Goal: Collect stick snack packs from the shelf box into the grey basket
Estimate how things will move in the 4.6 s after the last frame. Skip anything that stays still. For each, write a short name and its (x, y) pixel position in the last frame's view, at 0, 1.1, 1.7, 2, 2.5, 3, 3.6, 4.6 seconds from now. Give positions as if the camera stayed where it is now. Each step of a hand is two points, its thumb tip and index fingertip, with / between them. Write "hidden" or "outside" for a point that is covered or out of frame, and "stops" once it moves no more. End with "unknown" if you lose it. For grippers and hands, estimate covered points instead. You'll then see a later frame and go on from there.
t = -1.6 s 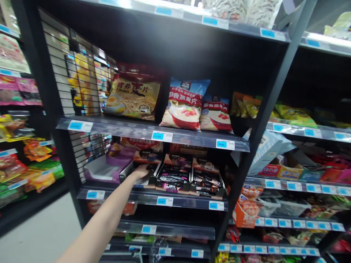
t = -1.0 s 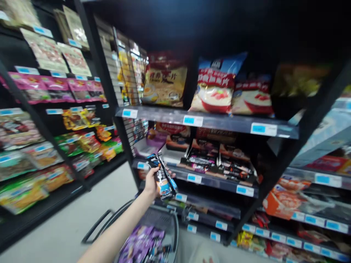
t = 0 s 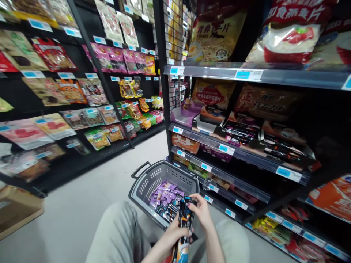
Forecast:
bunch of black and blue stick packs: (184, 225) (186, 233) (193, 213) (188, 211) (187, 213) (186, 215) (183, 224) (177, 225)
black and blue stick pack: hidden hidden hidden hidden hidden hidden (192, 220) (190, 205)
left hand: (190, 232)/(189, 214) (193, 227)/(192, 228) (195, 230)/(191, 219) (188, 224)/(186, 215) (184, 224)/(184, 214) (185, 228)/(184, 222) (188, 233)/(187, 226) (186, 228)/(184, 227)
right hand: (188, 203)/(190, 198) (197, 199)/(196, 197) (206, 197)/(197, 194) (198, 203)/(197, 194) (195, 203)/(195, 193) (194, 202)/(196, 196) (197, 196)/(197, 200) (187, 203)/(187, 201)

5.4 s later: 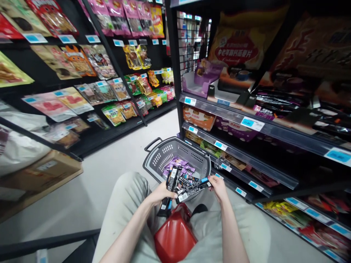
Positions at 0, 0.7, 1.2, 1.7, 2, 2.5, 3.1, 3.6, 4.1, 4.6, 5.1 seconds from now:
bunch of black and blue stick packs: (170, 189) (161, 177) (155, 177) (154, 176) (155, 177) (154, 179) (159, 181) (170, 196) stops
black and blue stick pack: (194, 190) (184, 180) (179, 178) (178, 182) (180, 184) (182, 188) hidden hidden hidden hidden hidden
left hand: (178, 197)/(179, 187) (167, 180)/(168, 174) (161, 172)/(163, 170) (161, 176)/(162, 170) (162, 175)/(162, 172) (160, 171)/(160, 173) (164, 179)/(165, 177) (177, 195)/(179, 189) (177, 196)/(181, 186) (176, 193)/(181, 187) (177, 199)/(184, 190)
right hand: (208, 177)/(208, 181) (201, 176)/(202, 176) (197, 182)/(197, 181) (191, 186)/(193, 181) (194, 186)/(196, 182) (192, 191)/(190, 189) (188, 191)/(185, 189) (184, 182)/(185, 180) (188, 180)/(189, 181) (188, 181)/(189, 180) (188, 180)/(189, 183)

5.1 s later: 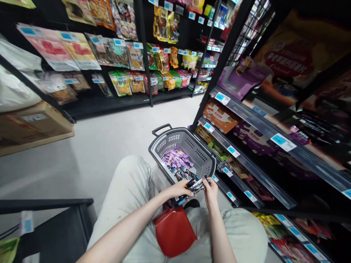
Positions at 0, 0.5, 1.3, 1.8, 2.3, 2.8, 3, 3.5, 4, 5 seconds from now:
bunch of black and blue stick packs: (184, 190) (186, 185) (185, 185) (186, 181) (185, 181) (185, 179) (184, 177) (185, 178) (185, 179) (183, 180)
black and blue stick pack: (198, 185) (201, 184) (201, 184) (203, 184) (202, 183) (201, 181) (201, 180) (203, 178) (204, 181) (203, 175)
left hand: (194, 196)/(199, 188) (192, 191)/(192, 187) (192, 189)/(189, 190) (193, 194)/(195, 181) (192, 190)/(194, 181) (192, 188)/(193, 178) (193, 187)/(194, 175) (193, 187)/(194, 177) (193, 191)/(196, 181) (193, 186)/(194, 180)
right hand: (204, 179)/(204, 182) (212, 178)/(210, 180) (211, 178)/(209, 180) (217, 178)/(217, 180) (215, 178)/(215, 179) (215, 178)/(215, 179) (215, 178)/(216, 176) (200, 181)/(220, 176) (215, 178)/(218, 176) (193, 183)/(199, 179)

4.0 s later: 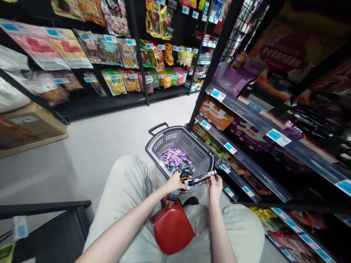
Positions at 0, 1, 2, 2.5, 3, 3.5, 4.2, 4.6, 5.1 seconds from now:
bunch of black and blue stick packs: (182, 178) (180, 179) (181, 183) (175, 173) (174, 171) (181, 174) (180, 173) (182, 173) (181, 181)
black and blue stick pack: (201, 179) (200, 173) (200, 182) (196, 175) (194, 179) hidden hidden hidden hidden
left hand: (190, 189)/(193, 179) (190, 184)/(191, 178) (189, 192)/(189, 186) (184, 168)/(182, 170) (175, 164)/(176, 163) (185, 173)/(185, 168) (184, 170)/(182, 168) (185, 174)/(181, 170) (182, 175)/(183, 175)
right hand: (213, 175)/(215, 173) (191, 181)/(197, 177) (211, 176)/(211, 177) (208, 177)/(208, 174) (203, 180)/(203, 179) (196, 184)/(193, 183) (180, 192)/(180, 189) (185, 184)/(185, 183) (186, 185)/(181, 179)

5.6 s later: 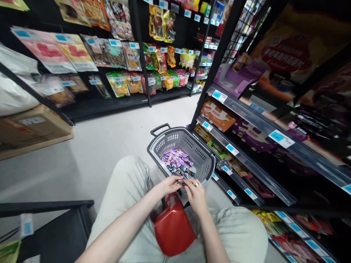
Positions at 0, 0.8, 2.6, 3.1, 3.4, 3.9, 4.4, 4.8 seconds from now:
bunch of black and blue stick packs: (182, 183) (183, 176) hidden hidden hidden hidden hidden hidden
bunch of black and magenta stick packs: hidden hidden (319, 117) (318, 120) outside (236, 171) (195, 189) (199, 190)
left hand: (184, 177)/(184, 177) (188, 174)/(192, 172) unknown
right hand: (186, 187)/(182, 181) (186, 186)/(186, 184) (327, 122)/(338, 107) (326, 118)/(323, 111) outside (237, 173)/(233, 164) (194, 185)/(192, 180) (194, 187)/(196, 181)

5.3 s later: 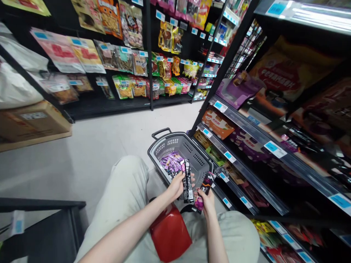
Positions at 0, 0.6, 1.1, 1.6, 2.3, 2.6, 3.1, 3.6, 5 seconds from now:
bunch of black and magenta stick packs: (203, 192) (205, 193) (206, 197) (211, 198) (219, 198) (217, 199) (216, 198) (217, 199) (223, 200)
black and magenta stick pack: (187, 181) (188, 199) (189, 201) (197, 197) (201, 183) (201, 182) (200, 182) (201, 185) (205, 194)
left hand: (186, 173)/(189, 173) (196, 192)/(196, 196) (199, 199)/(197, 202) (197, 208)/(197, 205) (191, 176)/(188, 180) (191, 175)/(189, 179) (189, 175)/(188, 178) (185, 172)/(188, 177) (191, 204)/(195, 194)
right hand: (198, 189)/(200, 187) (198, 190)/(202, 187) (202, 189)/(204, 189) (211, 187)/(212, 188) (221, 188)/(222, 189) (217, 188)/(218, 189) (215, 188)/(216, 190) (221, 189)/(222, 189) (223, 189)/(226, 186)

